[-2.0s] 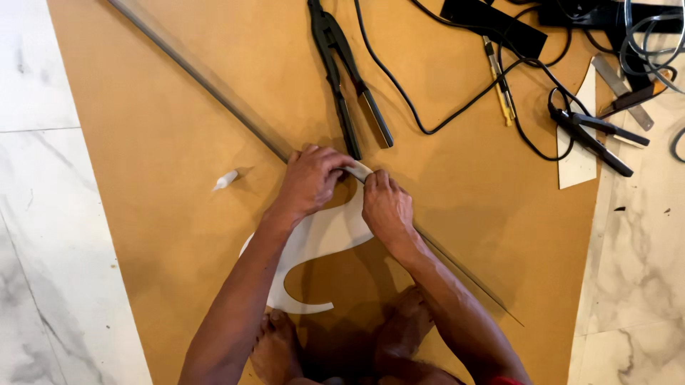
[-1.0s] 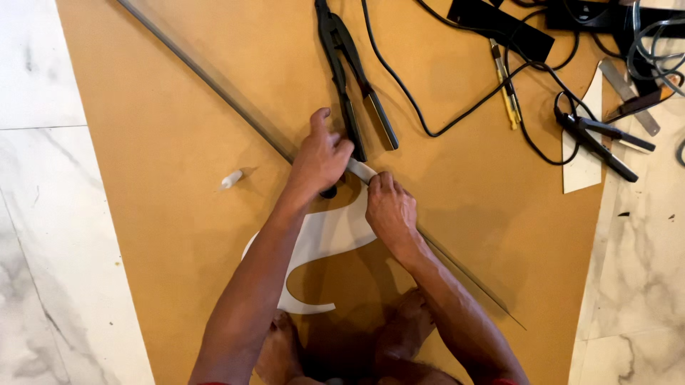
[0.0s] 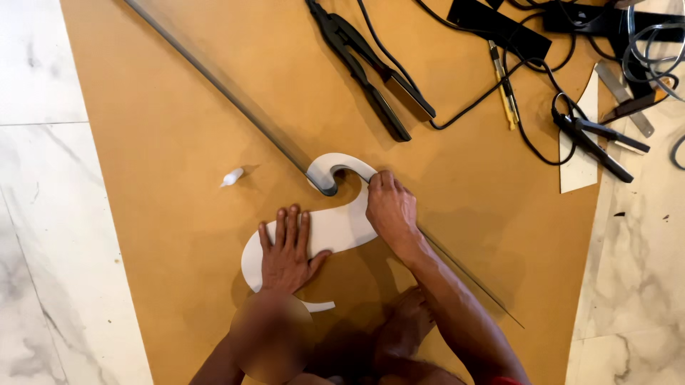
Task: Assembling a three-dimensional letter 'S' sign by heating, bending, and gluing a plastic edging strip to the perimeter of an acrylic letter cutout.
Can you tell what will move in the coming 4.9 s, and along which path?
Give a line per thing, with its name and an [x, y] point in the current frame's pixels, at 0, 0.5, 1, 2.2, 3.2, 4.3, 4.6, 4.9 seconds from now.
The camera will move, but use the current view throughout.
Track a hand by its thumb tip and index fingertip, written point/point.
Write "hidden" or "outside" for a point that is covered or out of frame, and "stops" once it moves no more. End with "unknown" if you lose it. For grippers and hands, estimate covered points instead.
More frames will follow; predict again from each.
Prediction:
white acrylic letter S cutout: [334, 229] [339, 221] [346, 221] [350, 225] [347, 232] [338, 226] stops
left hand: [330, 249]/[306, 212] [346, 245]/[314, 206] [357, 244]/[321, 213] [355, 254]/[330, 220] [347, 258]/[325, 225] [340, 166]/[340, 147] [340, 171]/[340, 150] [338, 173]/[341, 165]
right hand: [373, 191]/[378, 190] [371, 175]/[379, 172] [372, 171]/[379, 167] [371, 169]/[368, 164] [372, 172]/[373, 175] stops

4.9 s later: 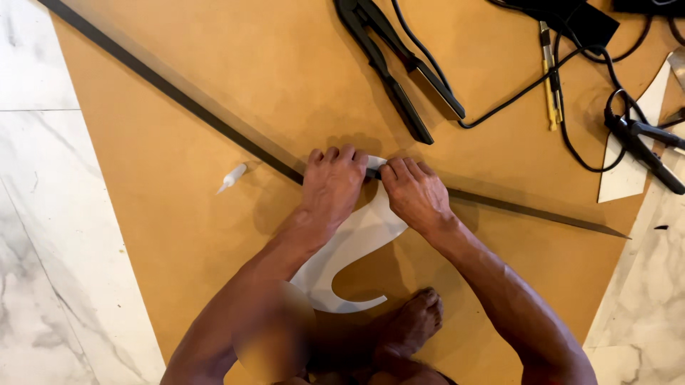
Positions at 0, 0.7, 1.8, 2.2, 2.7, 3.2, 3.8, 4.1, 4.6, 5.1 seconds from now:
left hand: [353, 174]/[357, 165] [352, 174]/[353, 179] [354, 173]/[352, 180] [356, 177]/[351, 183] [347, 203]/[354, 175] [347, 220]/[352, 176] [350, 222]/[353, 177] [351, 225]/[352, 172] [354, 221]/[355, 172] [347, 213]/[358, 174]

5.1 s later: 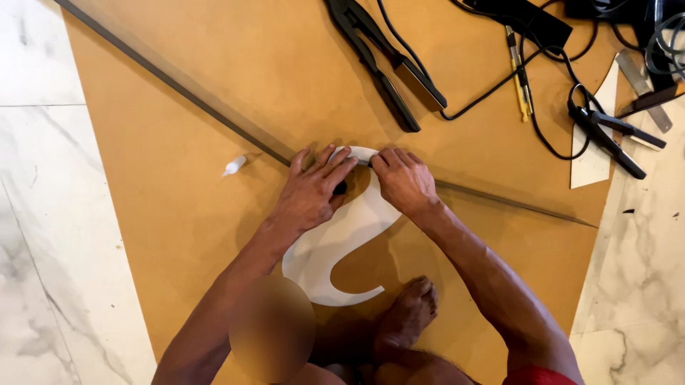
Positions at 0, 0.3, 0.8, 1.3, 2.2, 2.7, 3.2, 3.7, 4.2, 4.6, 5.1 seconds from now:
small white glue bottle: [236, 165] [236, 165] [236, 165] [236, 165] [234, 166] [298, 153] [329, 107] [330, 114] [329, 115] [330, 113] [324, 115]
long dark plastic edging strip: [363, 163] [363, 164] [351, 164] [351, 162] [348, 161] [352, 161] stops
left hand: [344, 199]/[354, 161] [350, 212]/[357, 160] [354, 217]/[358, 181] [375, 239]/[374, 220] [250, 175]/[211, 160] [298, 156]/[293, 141] [323, 105]/[328, 106] [334, 119]/[334, 122] [329, 121]/[329, 125] [334, 120]/[332, 124] [320, 128]/[322, 126]

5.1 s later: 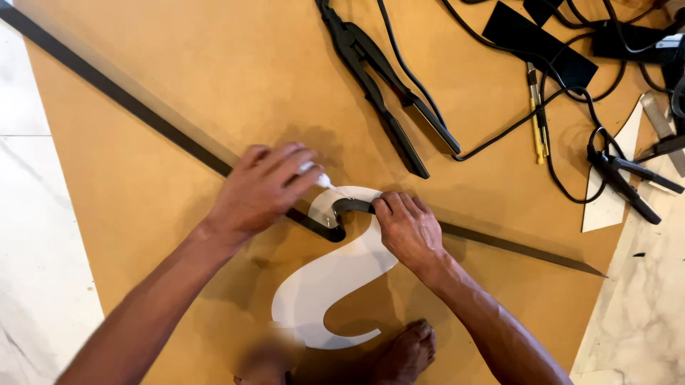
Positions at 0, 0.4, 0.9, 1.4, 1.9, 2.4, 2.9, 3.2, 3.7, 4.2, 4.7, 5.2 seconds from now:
small white glue bottle: [316, 175] [208, 231] [217, 241] [237, 237] [234, 232] stops
long dark plastic edging strip: [350, 204] [349, 206] [349, 207] [343, 207] [347, 207] [349, 205] [358, 212] [360, 210] [360, 210] [360, 211] [359, 210] [361, 215]
left hand: [311, 181]/[314, 176] [222, 229]/[205, 224] [232, 234]/[217, 229] [250, 230]/[238, 226] [348, 293]/[342, 280] [357, 266]/[357, 241] [364, 250]/[346, 204] [348, 210]/[349, 204] [346, 213]/[349, 210] [347, 213]/[348, 208] [346, 205]/[346, 206] [346, 205]/[346, 205]
right hand: [386, 209]/[380, 209] [386, 211]/[381, 211] [384, 209]/[384, 212] [381, 210]/[381, 213] [381, 209]/[382, 211] [381, 209]/[382, 210] [382, 207]/[381, 209] [381, 207]/[381, 209] [379, 208]/[380, 209] [379, 209]/[380, 210] [379, 207]/[381, 208] [384, 159]/[383, 144]

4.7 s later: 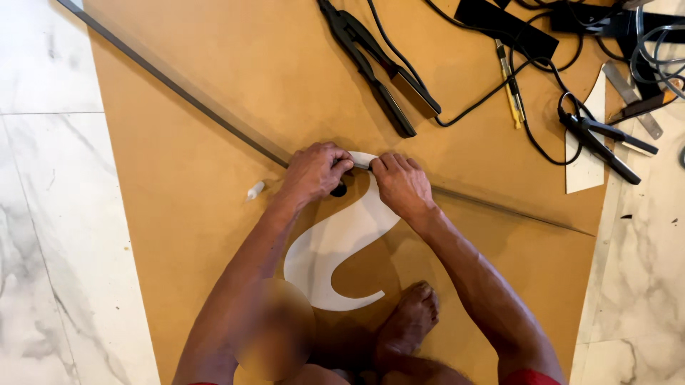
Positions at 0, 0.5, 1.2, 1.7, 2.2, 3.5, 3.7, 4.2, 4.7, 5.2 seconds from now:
large black hair straightener: [377, 64] [372, 62] [454, 102] [392, 188] [382, 186] [389, 190] [388, 189] [384, 185] [389, 168] [389, 163]
long dark plastic edging strip: [361, 167] [363, 167] [363, 165] [351, 162] [347, 162] [341, 160] stops
left hand: [350, 162]/[349, 165] [349, 161]/[350, 164] [341, 158]/[344, 164] [343, 158]/[349, 162] [342, 158]/[348, 157] [352, 261]/[324, 229] [351, 262]/[324, 229] [351, 258]/[325, 226] [358, 249]/[329, 217] [345, 229]/[331, 209]
right hand: [379, 169]/[381, 171] [379, 117]/[378, 105] [407, 122]/[444, 79] [374, 199]/[394, 165] [364, 191]/[378, 164] [368, 195]/[383, 168] [366, 195]/[381, 168] [366, 191]/[379, 165] [368, 172]/[381, 146] [370, 167]/[382, 143]

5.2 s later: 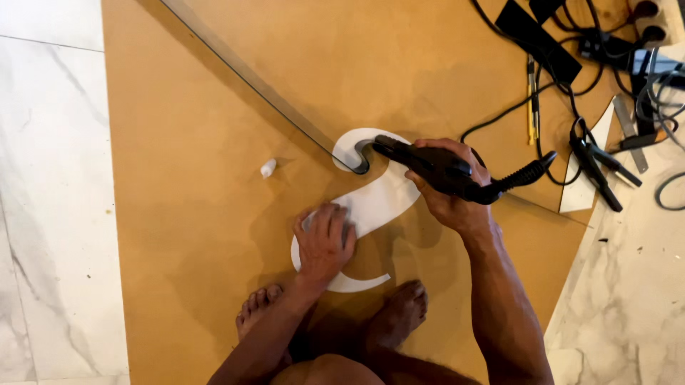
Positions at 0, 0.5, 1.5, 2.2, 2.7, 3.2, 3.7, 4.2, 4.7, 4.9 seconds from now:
left hand: [357, 224]/[345, 203] [342, 162]/[341, 167] [349, 171]/[345, 171] [348, 170]/[344, 173] [348, 172]/[343, 173] [344, 165]/[343, 172] stops

